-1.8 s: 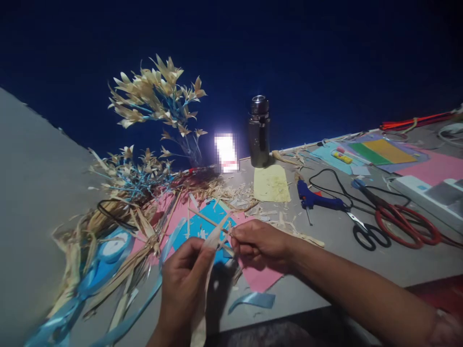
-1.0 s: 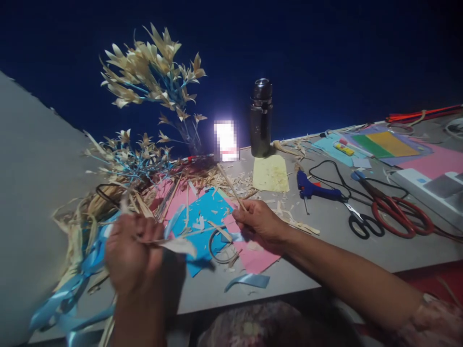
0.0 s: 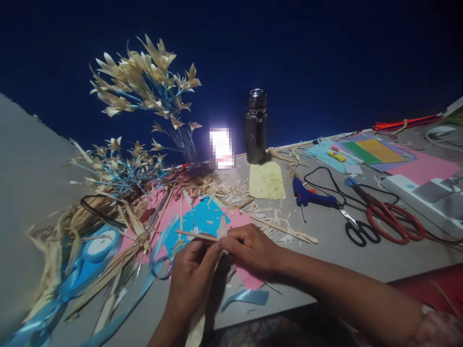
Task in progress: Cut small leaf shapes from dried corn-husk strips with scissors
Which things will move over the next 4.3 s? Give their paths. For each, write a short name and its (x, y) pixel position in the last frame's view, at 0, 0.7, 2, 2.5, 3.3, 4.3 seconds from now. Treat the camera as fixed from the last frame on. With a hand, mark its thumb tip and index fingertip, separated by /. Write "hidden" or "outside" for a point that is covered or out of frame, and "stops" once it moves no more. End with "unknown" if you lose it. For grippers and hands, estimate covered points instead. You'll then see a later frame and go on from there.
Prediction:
long pale corn-husk strip: (206, 284) (196, 282) (212, 276) (208, 264) (222, 254) (233, 220)
thin wooden stick: (204, 237) (207, 235) (203, 235) (238, 203) (219, 226) (208, 233)
left hand: (219, 243)/(222, 246) (209, 248)/(207, 260) (217, 242)/(215, 253) (211, 236)/(206, 248) (177, 243)/(174, 225) (230, 242)/(226, 245)
right hand: (218, 242)/(238, 260) (226, 229)/(234, 259) (221, 234)/(228, 260) (233, 204)/(249, 232) (238, 260)/(241, 255) (226, 226)/(238, 259)

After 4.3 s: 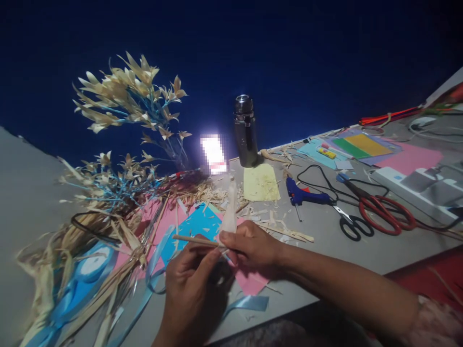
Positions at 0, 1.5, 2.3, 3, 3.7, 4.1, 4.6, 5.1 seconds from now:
long pale corn-husk strip: (227, 227) (215, 245) (209, 246) (221, 250) (206, 248) (215, 261) (217, 255) (219, 248)
thin wooden stick: (203, 242) (225, 212) (227, 211) (217, 223) (246, 189) (240, 201) (235, 201) (246, 193)
left hand: (224, 249)/(221, 253) (207, 252)/(201, 265) (208, 242)/(209, 252) (220, 242)/(220, 251) (205, 252)/(199, 266) (223, 263)/(212, 271) (227, 266)/(212, 269) (219, 251)/(208, 259)
right hand: (219, 233)/(235, 266) (233, 212)/(233, 236) (229, 212)/(231, 238) (223, 220)/(232, 249) (245, 188)/(247, 221) (224, 237)/(236, 244) (225, 246)/(224, 235) (227, 243)/(225, 232)

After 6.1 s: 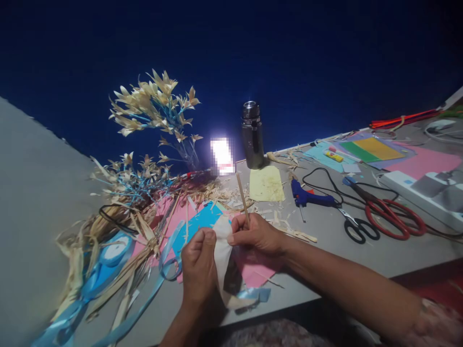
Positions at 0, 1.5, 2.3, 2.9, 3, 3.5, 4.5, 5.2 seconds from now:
long pale corn-husk strip: (223, 262) (232, 277) (229, 264) (88, 294) (121, 275) (226, 237) (238, 238) (232, 244)
thin wooden stick: (243, 199) (238, 208) (240, 209) (211, 225) (206, 228) (180, 242) stops
left hand: (217, 228)/(215, 245) (226, 241)/(223, 250) (220, 248)/(220, 250) (95, 273)/(97, 277) (115, 260)/(119, 262) (219, 220)/(220, 230) (243, 239)/(243, 242) (223, 248)/(222, 263)
right hand: (225, 243)/(235, 237) (222, 247)/(232, 242) (220, 251)/(229, 246) (164, 243)/(159, 235) (154, 241)/(158, 238) (223, 235)/(233, 240) (245, 233)/(247, 243) (254, 260)/(259, 265)

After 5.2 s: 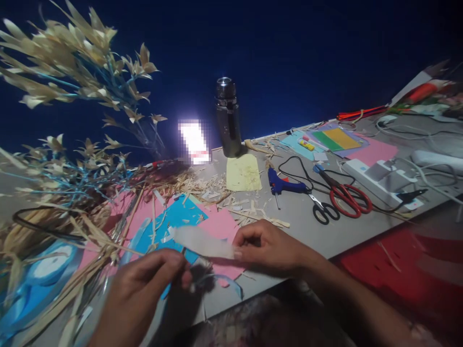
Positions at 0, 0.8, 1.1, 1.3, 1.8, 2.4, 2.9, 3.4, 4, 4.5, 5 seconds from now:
long pale corn-husk strip: (205, 243) (225, 255) (232, 260) (226, 260) (210, 270) (194, 288) (198, 287) (199, 289) (201, 294) (206, 290) (208, 287)
black-handled scissors: (321, 207) (321, 207) (320, 204) (320, 209) (314, 248) (274, 272) (274, 278) (278, 283) (267, 275) (255, 273) (248, 269)
right hand: (229, 258)/(234, 261) (282, 229)/(280, 228) (324, 212)/(329, 208) (324, 214)/(331, 216) (323, 270)/(309, 263) (279, 304)/(276, 290) (280, 301)/(285, 302) (291, 303)/(295, 307) (274, 304)/(276, 303) (262, 313)/(263, 298) (251, 307)/(260, 294)

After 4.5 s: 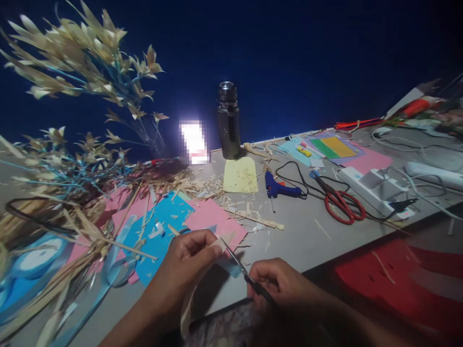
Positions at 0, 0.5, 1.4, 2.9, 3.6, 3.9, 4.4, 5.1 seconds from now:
long pale corn-husk strip: (194, 287) (195, 287) (197, 260) (143, 316) stops
black-handled scissors: (246, 275) (240, 270) (245, 248) (233, 224) (237, 227) (232, 227) (228, 228) (211, 261)
small corn-husk piece: hidden hidden hidden (218, 257) (213, 246) (215, 251) (210, 244) (199, 241)
left hand: (226, 241)/(211, 260) (225, 248)/(210, 261) (228, 221)/(221, 225) (207, 252)/(208, 267) (213, 250)/(217, 245) (217, 255)/(212, 263) (212, 247)/(212, 256) (200, 241)/(200, 250)
right hand: (250, 317)/(253, 301) (240, 310)/(250, 297) (240, 270)/(257, 267) (220, 262)/(226, 242) (214, 252)/(225, 238) (216, 258)/(225, 239) (216, 249)/(223, 245) (208, 288)/(220, 293)

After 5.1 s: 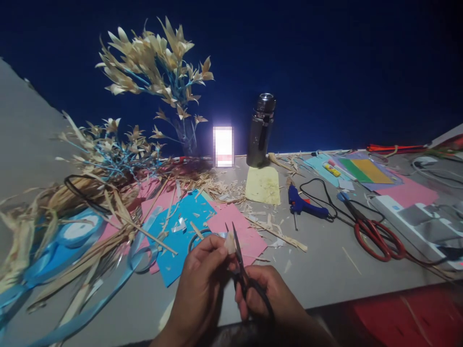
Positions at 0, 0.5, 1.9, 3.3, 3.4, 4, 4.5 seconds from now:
black-handled scissors: (242, 270) (244, 271) (272, 241) (277, 235) (271, 235) (248, 273) (250, 278)
small corn-husk piece: (229, 245) (231, 244) (249, 279) (248, 250) (241, 246) (235, 239) (234, 243)
left hand: (231, 246)/(229, 254) (233, 246)/(229, 256) (249, 278)/(240, 288) (252, 256)/(247, 265) (247, 250)/(242, 259) (240, 245)/(234, 252) (239, 248)/(234, 258)
right hand: (236, 297)/(240, 304) (242, 304)/(242, 307) (254, 277)/(253, 255) (252, 246)/(259, 243) (254, 251)/(254, 251) (245, 306)/(248, 308) (244, 315)/(255, 319)

